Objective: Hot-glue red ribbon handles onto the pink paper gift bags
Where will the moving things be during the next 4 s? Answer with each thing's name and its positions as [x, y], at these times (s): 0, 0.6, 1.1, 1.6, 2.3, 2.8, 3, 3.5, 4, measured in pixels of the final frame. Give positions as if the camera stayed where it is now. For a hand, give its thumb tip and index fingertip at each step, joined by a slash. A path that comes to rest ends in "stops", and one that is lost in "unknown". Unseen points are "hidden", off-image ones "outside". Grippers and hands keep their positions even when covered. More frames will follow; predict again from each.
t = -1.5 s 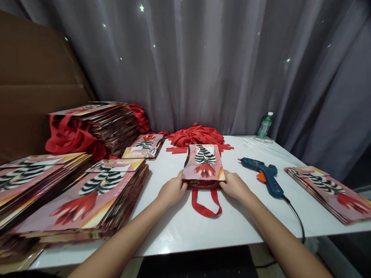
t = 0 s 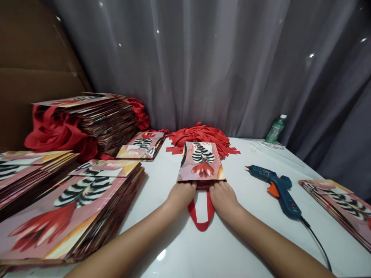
pink paper gift bag: [202, 163] [205, 164] [207, 166] stops
red ribbon handle: [202, 221] [204, 227] [206, 231] [198, 225] [198, 234] [199, 242] [201, 242] [203, 245] [207, 252]
right hand: [214, 190]/[211, 190] [214, 196]/[219, 200] [217, 199]/[221, 205] [204, 228]/[200, 231] unknown

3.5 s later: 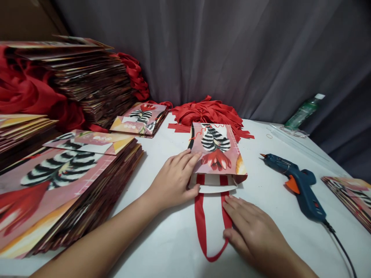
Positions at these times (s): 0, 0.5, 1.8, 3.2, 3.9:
red ribbon handle: [205, 239] [208, 246] [203, 238] [202, 217] [216, 241]
blue hot glue gun: [299, 181] [299, 181] [299, 181] [299, 181] [290, 175]
left hand: [195, 182]/[201, 154] [199, 186]/[204, 175] [197, 218]/[207, 194] [194, 215]/[206, 193] [195, 211]/[204, 190]
right hand: [227, 226]/[223, 206] [225, 206]/[225, 192] [201, 234]/[197, 207] [232, 202]/[223, 200] [285, 184]/[289, 187]

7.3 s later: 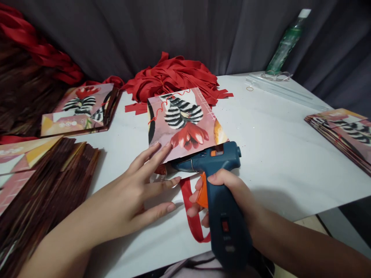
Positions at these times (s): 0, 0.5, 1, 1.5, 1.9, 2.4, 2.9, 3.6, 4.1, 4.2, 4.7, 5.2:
pink paper gift bag: [184, 125] [184, 125] [183, 125] [181, 125] [179, 127] [176, 130] [174, 130] [173, 131] [167, 128] stops
blue hot glue gun: hidden [223, 186] [232, 190] [236, 192] [223, 207] [225, 208] [208, 217] [201, 213] [198, 202] [199, 201] [191, 192] [190, 193]
left hand: [168, 203]/[181, 183] [170, 201]/[182, 183] [171, 199]/[181, 183] [171, 201]/[182, 182] [174, 203]/[183, 181] [176, 206]/[184, 183] unknown

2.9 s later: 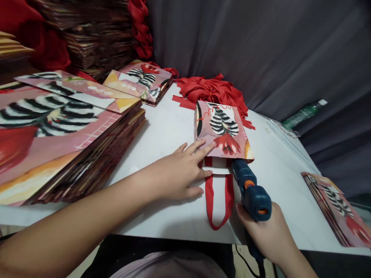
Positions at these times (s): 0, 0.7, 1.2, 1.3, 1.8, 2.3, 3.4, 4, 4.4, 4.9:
blue hot glue gun: [253, 197] [238, 196] [236, 188] [238, 188] [253, 175] [255, 175] [250, 181] [259, 181] [303, 186] [292, 175]
right hand: [239, 203]/[248, 214] [235, 209]/[236, 211] [232, 213]/[227, 194] [233, 212]/[228, 193] [240, 185]/[232, 189] [240, 181]/[235, 187] [239, 191]/[235, 185] [251, 194]/[247, 184] [298, 184]/[289, 181] [288, 165]/[283, 171]

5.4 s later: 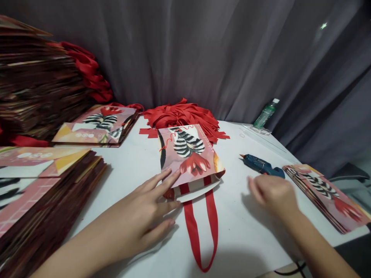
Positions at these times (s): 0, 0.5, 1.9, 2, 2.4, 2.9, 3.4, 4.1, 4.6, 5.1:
left hand: [171, 219]/[181, 210] [174, 214]/[186, 204] [175, 219]/[182, 210] [175, 218]/[182, 210] [173, 219]/[183, 208] [172, 205]/[193, 190] [180, 196]/[181, 171] [169, 194]/[178, 178] [188, 201]/[184, 194] [184, 202]/[182, 203]
right hand: [248, 179]/[257, 193] [213, 211]/[207, 200] [214, 214]/[212, 217] [218, 207]/[215, 209] [219, 203]/[214, 205] [214, 200]/[208, 195] [215, 201]/[207, 194] [195, 194]/[193, 188] [193, 195]/[191, 196] [192, 191]/[190, 194]

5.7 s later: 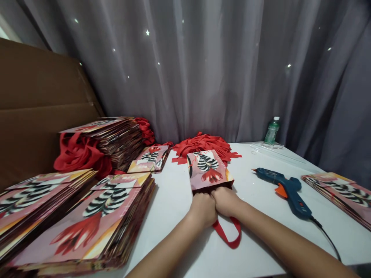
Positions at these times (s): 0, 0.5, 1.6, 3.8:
red ribbon handle: [229, 236] [225, 232] [218, 243] [222, 246]
right hand: [216, 196]/[215, 199] [223, 195]/[221, 195] [218, 195]/[215, 195] [212, 199]/[210, 199]

